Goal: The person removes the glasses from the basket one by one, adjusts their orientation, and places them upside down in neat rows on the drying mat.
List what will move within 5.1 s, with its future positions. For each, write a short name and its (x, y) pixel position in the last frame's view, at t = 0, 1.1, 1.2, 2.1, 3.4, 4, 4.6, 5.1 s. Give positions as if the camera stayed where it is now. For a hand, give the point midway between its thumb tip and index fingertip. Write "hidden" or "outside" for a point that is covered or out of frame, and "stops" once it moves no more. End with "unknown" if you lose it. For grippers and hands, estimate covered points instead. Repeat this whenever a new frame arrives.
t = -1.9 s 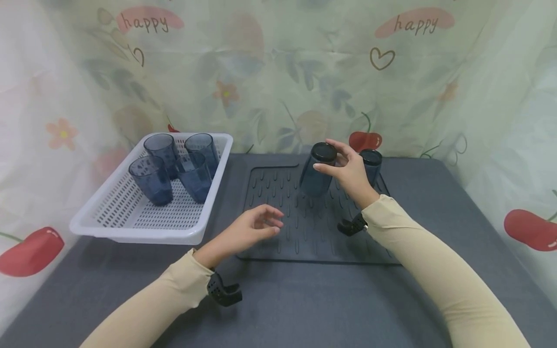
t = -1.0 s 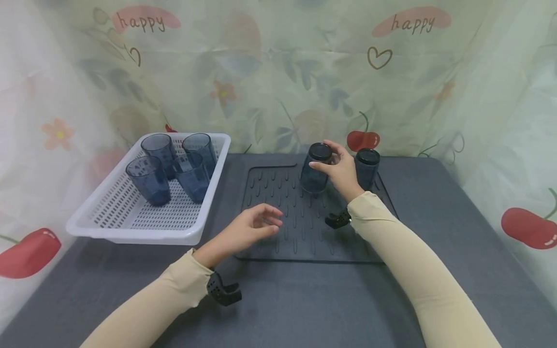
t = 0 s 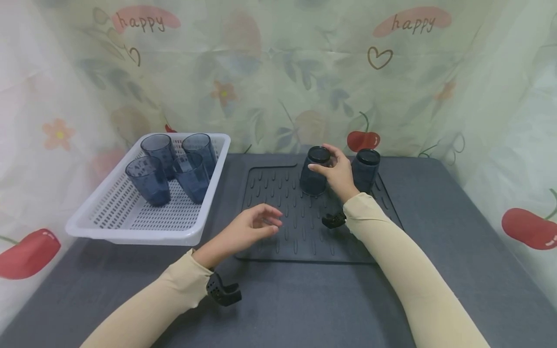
left hand: (280, 220) (279, 216) (277, 212) (223, 150) (155, 135) (145, 143) (146, 150) (145, 156)

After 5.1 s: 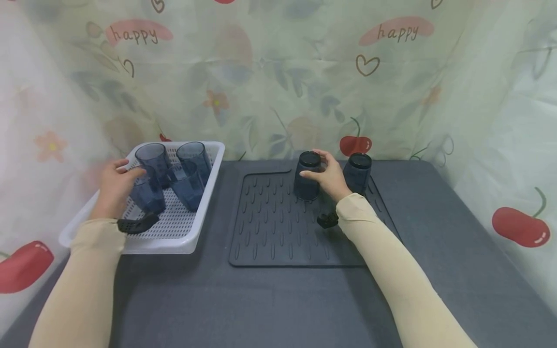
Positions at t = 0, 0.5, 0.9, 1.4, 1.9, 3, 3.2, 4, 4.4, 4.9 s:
dark blue translucent glass: (145, 190) (145, 190) (145, 190) (145, 190) (145, 189) (145, 190) (144, 191) (148, 189) (150, 189) (158, 173)
left hand: (140, 164) (145, 171) (144, 174) (144, 178) stops
right hand: (306, 161) (306, 161) (307, 161) (307, 161) (307, 162) (307, 160) (307, 159) (314, 155) (318, 152) (321, 150)

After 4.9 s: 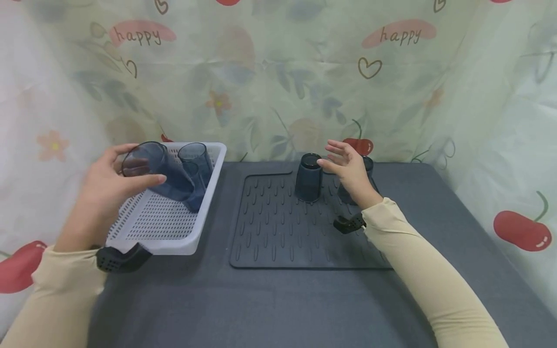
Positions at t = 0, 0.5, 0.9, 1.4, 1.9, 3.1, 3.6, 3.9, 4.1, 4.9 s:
dark blue translucent glass: (161, 174) (186, 161) (225, 164) (263, 178) (272, 179) (276, 180) (280, 181) (283, 182) (285, 186) (291, 198)
left hand: (158, 158) (174, 153) (208, 158) (245, 171) (251, 174) (254, 175) (257, 176) (259, 178) (261, 186) (280, 215)
right hand: (322, 151) (320, 148) (317, 150) (307, 163) (299, 173) (293, 183) (296, 184) (298, 185) (301, 184) (303, 178)

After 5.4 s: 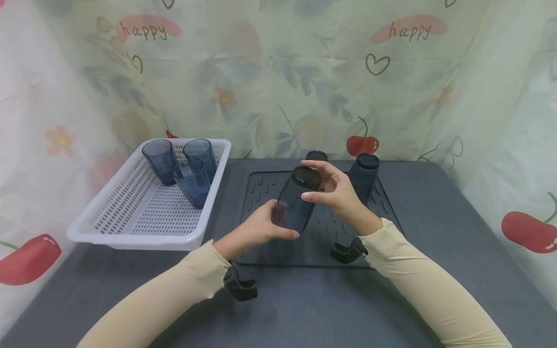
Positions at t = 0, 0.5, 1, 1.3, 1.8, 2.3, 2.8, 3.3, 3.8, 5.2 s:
dark blue translucent glass: (295, 201) (300, 202) (304, 203) (304, 203) (304, 202) (297, 191) (286, 170) (279, 169) (278, 169) (279, 178)
left hand: (291, 216) (284, 213) (274, 220) (275, 230) (277, 239) stops
right hand: (302, 178) (305, 179) (309, 179) (310, 179) (307, 180) (298, 172) (286, 152) (277, 153) (277, 154) (277, 162)

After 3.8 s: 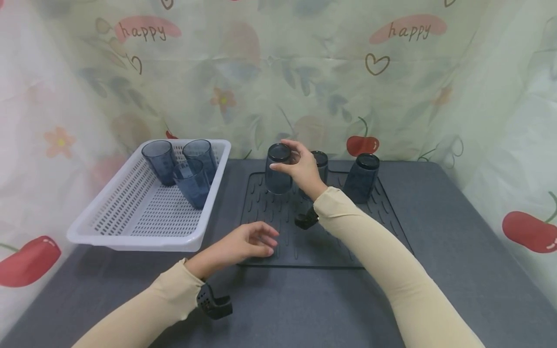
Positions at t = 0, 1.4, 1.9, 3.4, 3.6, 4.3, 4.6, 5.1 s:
left hand: (276, 241) (279, 240) (280, 241) (236, 153) (221, 144) (189, 144) (185, 147) (183, 148)

